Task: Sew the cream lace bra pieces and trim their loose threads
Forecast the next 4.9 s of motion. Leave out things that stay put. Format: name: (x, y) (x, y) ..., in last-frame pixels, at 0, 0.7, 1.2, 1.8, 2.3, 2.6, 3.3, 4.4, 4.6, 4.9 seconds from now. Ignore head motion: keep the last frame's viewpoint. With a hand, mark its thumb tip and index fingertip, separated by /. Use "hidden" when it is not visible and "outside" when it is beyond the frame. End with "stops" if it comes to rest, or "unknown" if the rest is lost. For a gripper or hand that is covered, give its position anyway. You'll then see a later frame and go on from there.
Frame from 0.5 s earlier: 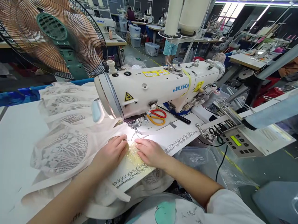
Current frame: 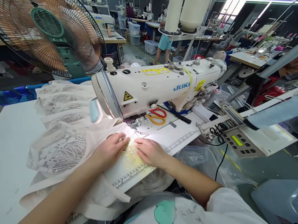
cream lace bra: (77, 163) (79, 162) (82, 158) (87, 162) (84, 189) (79, 179) (89, 162) (83, 165) (85, 163) (85, 162)
left hand: (124, 146)/(129, 140) (122, 140)/(128, 135) (122, 132)/(125, 130) (88, 154)/(93, 143) unknown
right hand: (138, 151)/(134, 149) (138, 151)/(134, 149) (138, 151)/(134, 149) (105, 203)/(107, 196) (146, 178)/(137, 186) (138, 146)/(135, 148) (122, 160)/(119, 148) (132, 150)/(131, 146) stops

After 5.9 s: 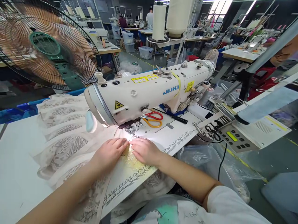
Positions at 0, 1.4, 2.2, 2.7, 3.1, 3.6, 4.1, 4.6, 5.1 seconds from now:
cream lace bra: (83, 166) (81, 161) (81, 138) (76, 151) (68, 128) stops
cream lace bra: (147, 190) (147, 190) (147, 190) (144, 198) (146, 220) (96, 205) (79, 188) (79, 183) (78, 179)
left hand: (122, 150)/(129, 144) (115, 146)/(115, 150) (79, 163)/(75, 153) (79, 188)/(77, 172) outside/(139, 207) outside/(71, 184) (89, 170)/(100, 161) (127, 152)/(127, 142) (125, 142)/(124, 135)
right hand: (132, 152)/(129, 149) (133, 149)/(131, 150) (156, 171)/(155, 170) (161, 169)/(160, 168) (165, 213)/(170, 215) (138, 156)/(137, 155) (122, 143)/(123, 147) (135, 160)/(134, 155) (135, 160)/(134, 154)

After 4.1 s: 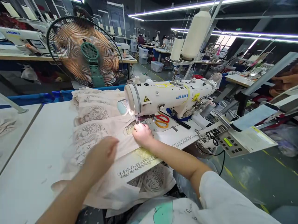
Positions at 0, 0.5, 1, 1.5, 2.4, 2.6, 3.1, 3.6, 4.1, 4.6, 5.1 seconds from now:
cream lace bra: (100, 159) (97, 157) (96, 155) (95, 151) (93, 152) (93, 151) (93, 151) (95, 151) (95, 154) (98, 163) (104, 154)
left hand: (113, 143)/(118, 141) (138, 141)/(138, 134) (138, 133)/(136, 128) (137, 132)/(135, 127) (135, 140)/(137, 138) (135, 142)/(139, 138) (136, 140)/(138, 137) (134, 133)/(135, 130) (118, 140)/(122, 134) unknown
right hand: (134, 134)/(134, 137) (144, 149)/(143, 145) (144, 149)/(143, 144) (142, 149)/(141, 144) (141, 147)/(139, 146) (141, 147)/(139, 147) (141, 147)/(139, 146) (141, 146)/(140, 146) (116, 191)/(120, 177) (146, 168)/(149, 172) (146, 139)/(144, 139)

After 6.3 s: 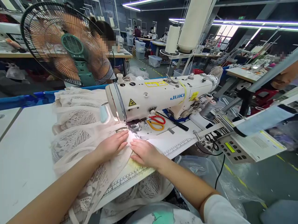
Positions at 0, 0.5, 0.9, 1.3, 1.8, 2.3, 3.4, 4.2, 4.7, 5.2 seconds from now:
cream lace bra: (88, 162) (88, 160) (86, 158) (86, 152) (83, 154) (83, 152) (83, 149) (75, 144) (75, 124) (75, 124)
cream lace bra: (142, 190) (142, 190) (142, 190) (142, 190) (142, 190) (142, 190) (142, 190) (133, 210) (121, 192) (87, 166)
left hand: (127, 142)/(129, 136) (127, 140)/(129, 135) (126, 139)/(127, 133) (126, 138)/(126, 137) (120, 144)/(129, 140) (121, 141)/(129, 139) (93, 176)/(93, 168) (87, 177)/(92, 161) (94, 199)/(113, 173) (43, 159)/(41, 151)
right hand: (130, 158)/(129, 150) (130, 157)/(129, 151) (131, 153)/(131, 146) (130, 153)/(130, 143) (131, 153)/(129, 143) (131, 152)/(130, 143) (154, 197)/(150, 191) (154, 212)/(161, 212) (143, 162)/(143, 153) (125, 145)/(125, 148)

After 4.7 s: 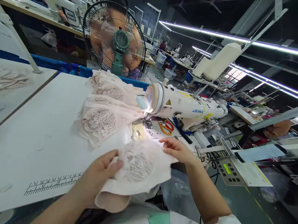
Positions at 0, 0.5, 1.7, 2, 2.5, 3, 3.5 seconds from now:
cream lace bra: (135, 169) (102, 140) (101, 136) (99, 134) (100, 132) stops
left hand: (127, 161)/(132, 151) (86, 117)/(80, 111) (144, 131)/(142, 125) (143, 130)/(142, 123) (139, 136)/(143, 133) (142, 139)/(142, 133) (141, 134)/(142, 130)
right hand: (162, 150)/(158, 144) (139, 134)/(137, 137) (146, 149)/(145, 142) (144, 147)/(143, 141) (143, 143)/(141, 138) (146, 144)/(143, 142) (145, 144)/(143, 142)

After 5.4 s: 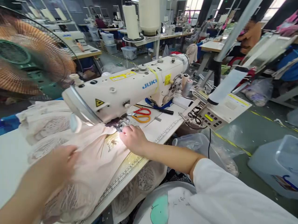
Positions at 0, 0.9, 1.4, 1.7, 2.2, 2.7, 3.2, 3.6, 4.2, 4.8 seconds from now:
cream lace bra: (84, 177) (70, 180) (69, 178) (70, 177) (70, 177) (66, 171) (61, 174) (57, 171) (64, 165) (57, 155)
right hand: (125, 138)/(125, 141) (115, 159)/(113, 148) (122, 155)/(120, 149) (123, 154)/(120, 149) (123, 154)/(120, 146) (122, 155)/(119, 145) (122, 155)/(119, 145) (122, 155)/(119, 145) (153, 175)/(151, 173) (157, 171)/(150, 167)

